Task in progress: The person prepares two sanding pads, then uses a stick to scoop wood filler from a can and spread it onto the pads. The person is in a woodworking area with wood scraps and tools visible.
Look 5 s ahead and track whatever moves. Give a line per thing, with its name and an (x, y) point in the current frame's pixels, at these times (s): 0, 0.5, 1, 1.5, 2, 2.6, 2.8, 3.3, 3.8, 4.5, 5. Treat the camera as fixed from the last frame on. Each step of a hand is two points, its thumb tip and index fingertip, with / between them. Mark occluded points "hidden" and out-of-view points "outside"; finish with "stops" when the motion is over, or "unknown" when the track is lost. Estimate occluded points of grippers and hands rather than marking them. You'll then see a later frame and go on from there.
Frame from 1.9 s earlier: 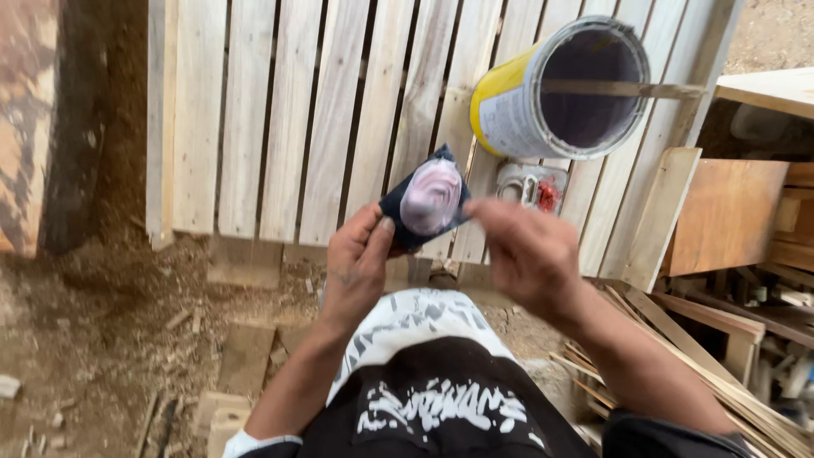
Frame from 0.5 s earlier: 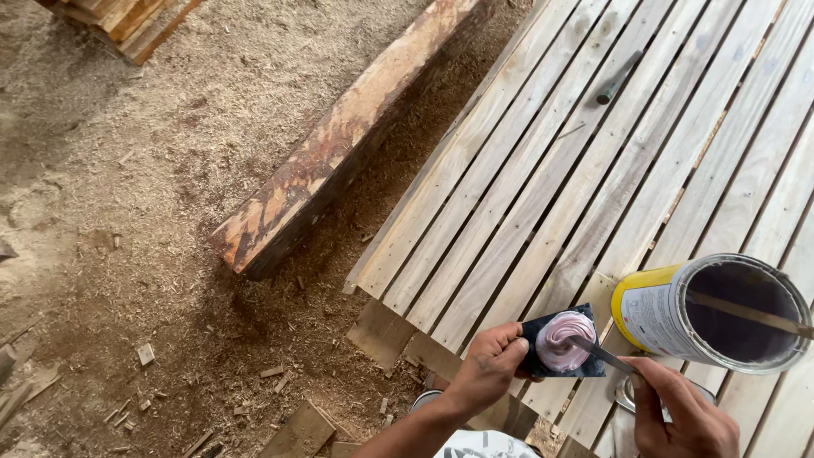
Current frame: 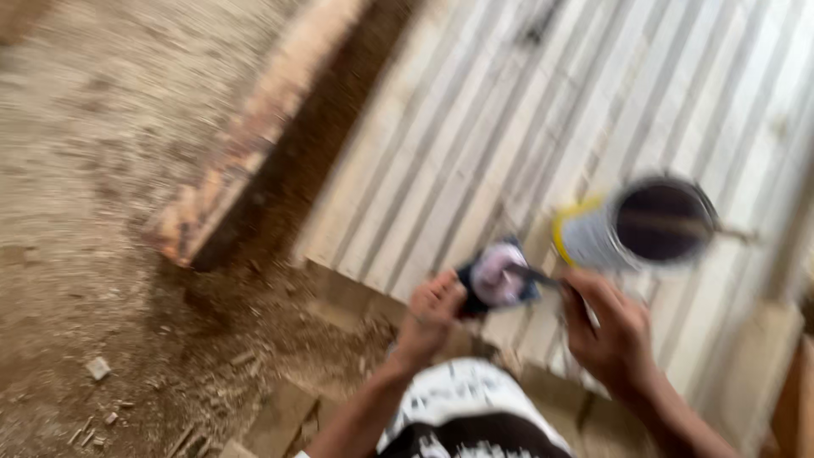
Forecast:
plain dark square scraper pad: (538, 276) (539, 280) (548, 286) (545, 298) (523, 306) (526, 284) (530, 292) (519, 301) (510, 302) (506, 282) (523, 277)
left hand: (465, 282)/(476, 282) (466, 289)/(485, 286) (468, 294)/(486, 291) (470, 292)/(489, 287) (466, 292)/(485, 286) (464, 299)/(481, 294) (465, 290)/(484, 287) (462, 284)/(479, 278) stops
right hand: (567, 289)/(566, 280) (564, 294)/(561, 284) (567, 306)/(553, 300) (561, 304)/(552, 301) (554, 307)/(541, 304) (558, 306)/(543, 300) (555, 303)/(547, 300) (552, 300)/(542, 297) (556, 297)/(543, 293) (547, 292)/(536, 288) (556, 295)/(543, 291)

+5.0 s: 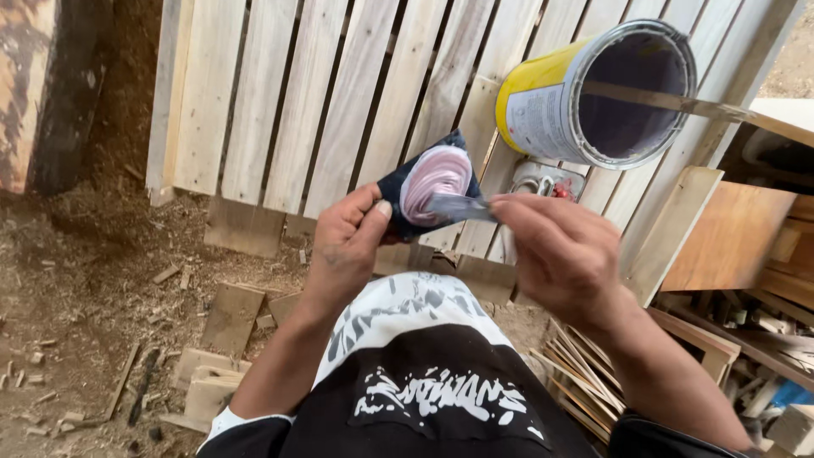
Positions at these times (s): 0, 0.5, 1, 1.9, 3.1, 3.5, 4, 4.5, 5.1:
dark square pad with pink filler: (431, 187) (431, 189) (433, 192) (477, 248) (487, 262) (491, 270) (486, 258) (492, 237) (501, 255)
plain dark square scraper pad: (464, 209) (483, 204) (469, 222) (584, 300) (573, 231) (568, 239) (633, 232) (622, 276) (592, 312)
left hand: (387, 214)/(410, 205) (389, 210)/(410, 198) (390, 210)/(410, 200) (425, 251)/(447, 246) (441, 255)/(460, 252) (447, 259)/(464, 258) (440, 253)/(460, 246) (443, 252)/(460, 239) (451, 272)/(469, 262)
right hand: (506, 230)/(491, 226) (510, 213)/(493, 211) (506, 225)/(495, 222) (617, 315)/(608, 301) (603, 245)/(576, 207) (594, 252)/(578, 218) (649, 256)/(657, 235) (611, 285)/(637, 298) (593, 317)/(616, 315)

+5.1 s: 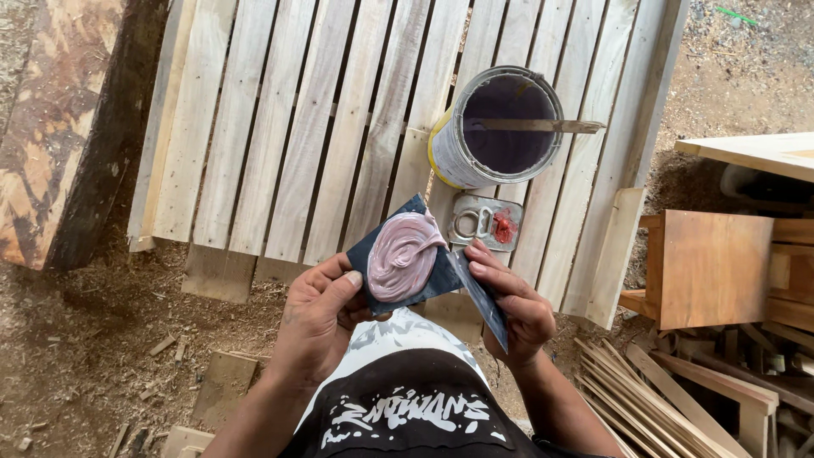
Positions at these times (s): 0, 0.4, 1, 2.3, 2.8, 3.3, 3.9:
dark square pad with pink filler: (402, 256) (395, 242) (374, 220) (390, 244) (396, 243) (379, 240) (365, 227)
plain dark square scraper pad: (480, 298) (525, 280) (518, 268) (443, 277) (468, 256) (445, 223) (366, 207)
left hand: (356, 272)/(374, 264) (349, 265)/(368, 251) (329, 246)/(347, 230) (349, 260)/(365, 246) (359, 249)/(379, 240) (345, 235)/(371, 233) (329, 214)/(357, 219)
right hand: (478, 301)/(501, 299) (515, 283)/(529, 285) (539, 273)/(543, 254) (457, 276)/(468, 269) (477, 251)/(492, 236) (450, 217)/(456, 201) (409, 210)/(389, 211)

